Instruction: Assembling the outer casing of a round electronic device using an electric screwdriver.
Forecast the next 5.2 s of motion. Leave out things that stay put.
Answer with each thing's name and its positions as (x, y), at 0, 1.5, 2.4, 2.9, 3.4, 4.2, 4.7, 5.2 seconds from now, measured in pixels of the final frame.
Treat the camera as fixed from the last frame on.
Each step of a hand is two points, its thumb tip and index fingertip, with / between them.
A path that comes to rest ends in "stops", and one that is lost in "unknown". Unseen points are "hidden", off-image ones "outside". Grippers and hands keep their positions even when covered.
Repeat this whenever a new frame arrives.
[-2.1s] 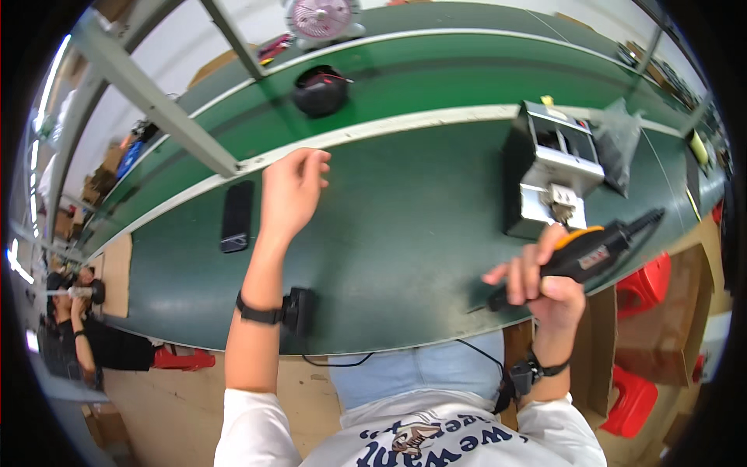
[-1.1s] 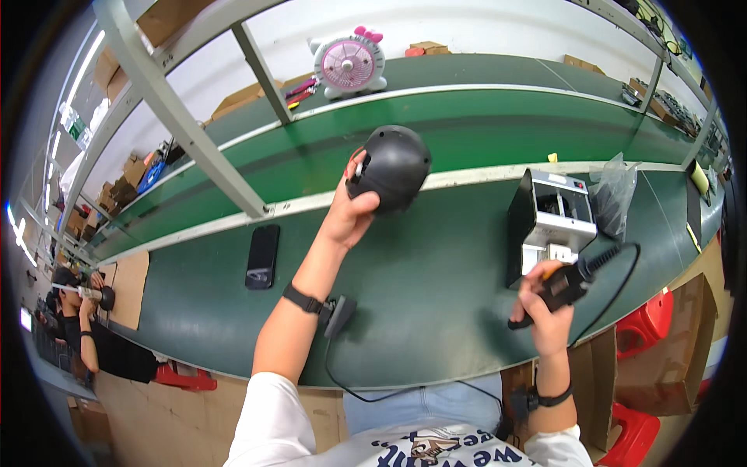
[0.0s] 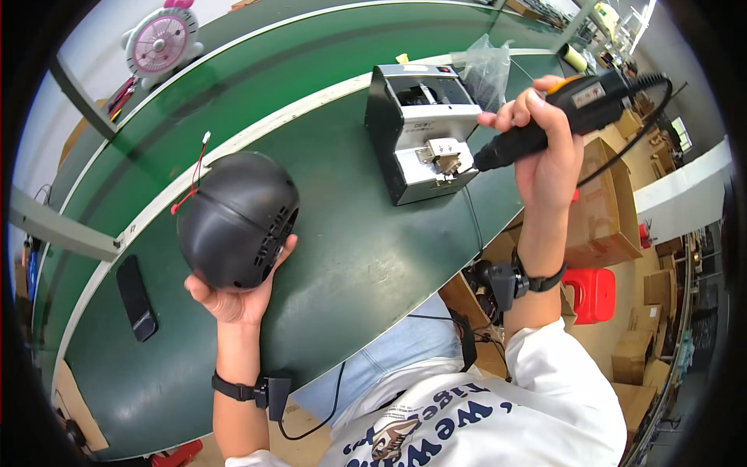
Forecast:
round black device casing with red wires: (238, 221) (241, 221) (234, 229) (268, 228) (253, 219) (242, 220) (235, 222) (227, 236)
black and orange electric screwdriver: (558, 118) (309, 56) (267, 77) (464, 68) (523, 96) (281, 96) (228, 120) (200, 131)
left hand: (188, 280)/(223, 200) (178, 265)/(248, 197) (179, 264)/(237, 200) (196, 264)/(262, 203) (197, 263)/(241, 201) (211, 255)/(255, 194) (205, 258)/(254, 195) (194, 256)/(249, 196)
right hand: (533, 97)/(533, 81) (290, 48)/(258, 59) (212, 93)/(212, 96) (519, 19)/(456, 47) (488, 90)/(490, 80) (315, 3)/(232, 3) (243, 71)/(188, 78) (182, 107)/(153, 112)

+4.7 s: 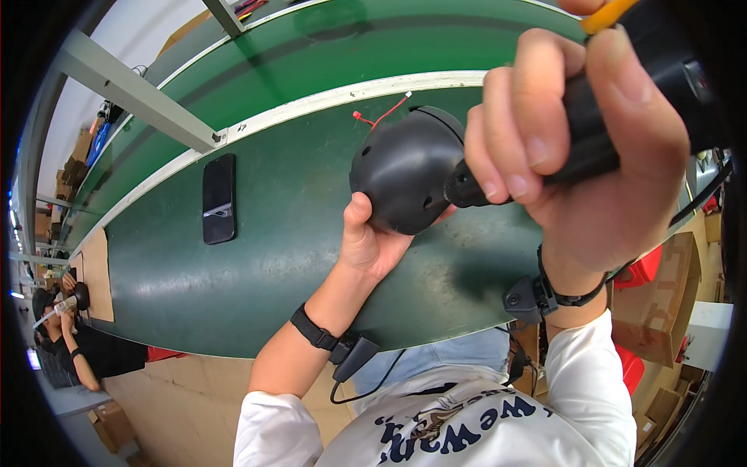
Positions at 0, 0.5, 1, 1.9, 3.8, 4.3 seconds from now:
round black device casing with red wires: (406, 170) (395, 184) (376, 183) (405, 173) (415, 195) (426, 178)
black and orange electric screwdriver: (601, 111) (526, 77) (608, 105) (681, 179) (580, 108) (686, 136)
left hand: (354, 194)/(408, 145) (341, 187)/(406, 144) (340, 190)/(391, 147) (345, 190)/(391, 144) (385, 227)/(419, 152) (406, 216)/(400, 134)
right hand: (641, 89)/(576, 25) (513, 33)/(446, 4) (587, 52)/(532, 54) (672, 158)/(662, 132) (597, 110)/(527, 14) unknown

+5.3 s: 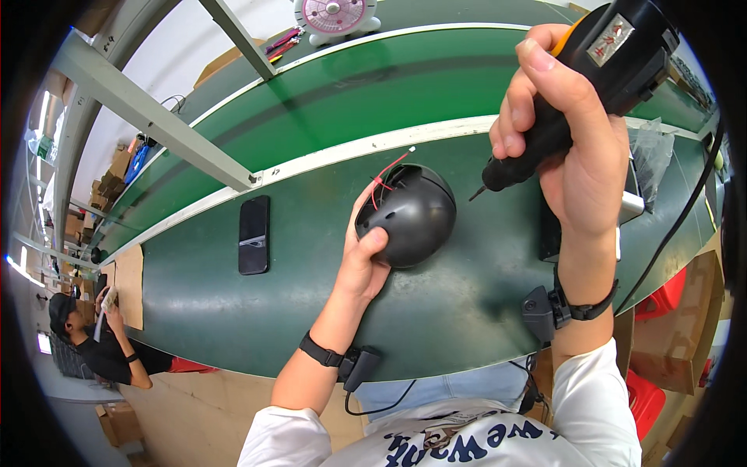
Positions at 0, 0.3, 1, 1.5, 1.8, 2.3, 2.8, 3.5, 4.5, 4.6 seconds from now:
round black device casing with red wires: (409, 215) (400, 211) (418, 241) stops
black and orange electric screwdriver: (578, 88) (567, 82) (508, 92) (476, 118) (481, 115) (486, 115) (489, 121) (494, 121) (509, 110) (510, 107)
left hand: (386, 235)/(380, 183) (391, 232)/(367, 179) (420, 288)/(402, 189) (414, 285)/(403, 199) (415, 266)/(424, 244) (419, 254)/(424, 239) (413, 258)/(412, 255) (343, 258)/(349, 256) (341, 153)/(303, 95) (342, 156)/(309, 95)
right hand: (537, 43)/(519, 44) (521, 52)/(506, 53) (451, 97)/(473, 102) (431, 162)/(461, 137) (430, 156)/(461, 133) (440, 145)/(491, 148) (437, 148)/(494, 148) (440, 154)/(496, 148) (462, 150)/(493, 127) (466, 149)/(495, 126)

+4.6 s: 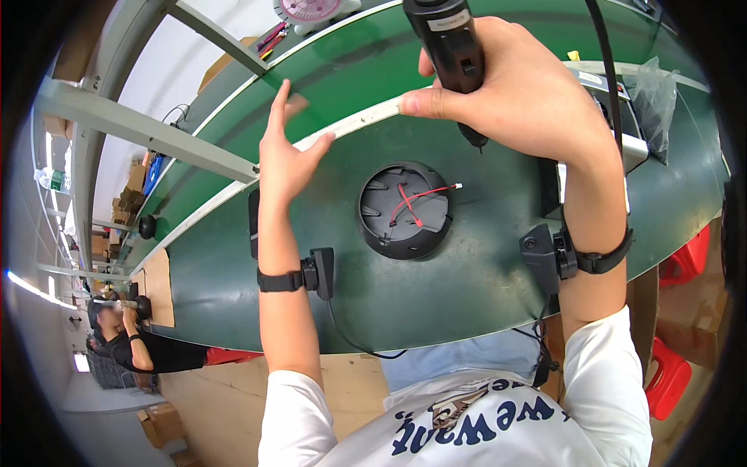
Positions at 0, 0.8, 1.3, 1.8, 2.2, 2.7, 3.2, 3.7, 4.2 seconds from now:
black and orange electric screwdriver: (451, 56) (442, 62) (446, 76) (431, 87) (432, 89) (433, 94) (435, 94) (430, 97) (430, 99)
left hand: (325, 136)/(285, 86) (380, 239)/(346, 155) (414, 268)/(391, 171) (420, 269)/(401, 179) (421, 270)/(404, 182) (413, 264)/(403, 179) stops
right hand: (407, 107)/(443, 79) (418, 107)/(475, 94) (403, 124)/(427, 88) (387, 134)/(425, 105) (387, 135)/(425, 103) (387, 137)/(425, 106) (390, 137)/(428, 107) stops

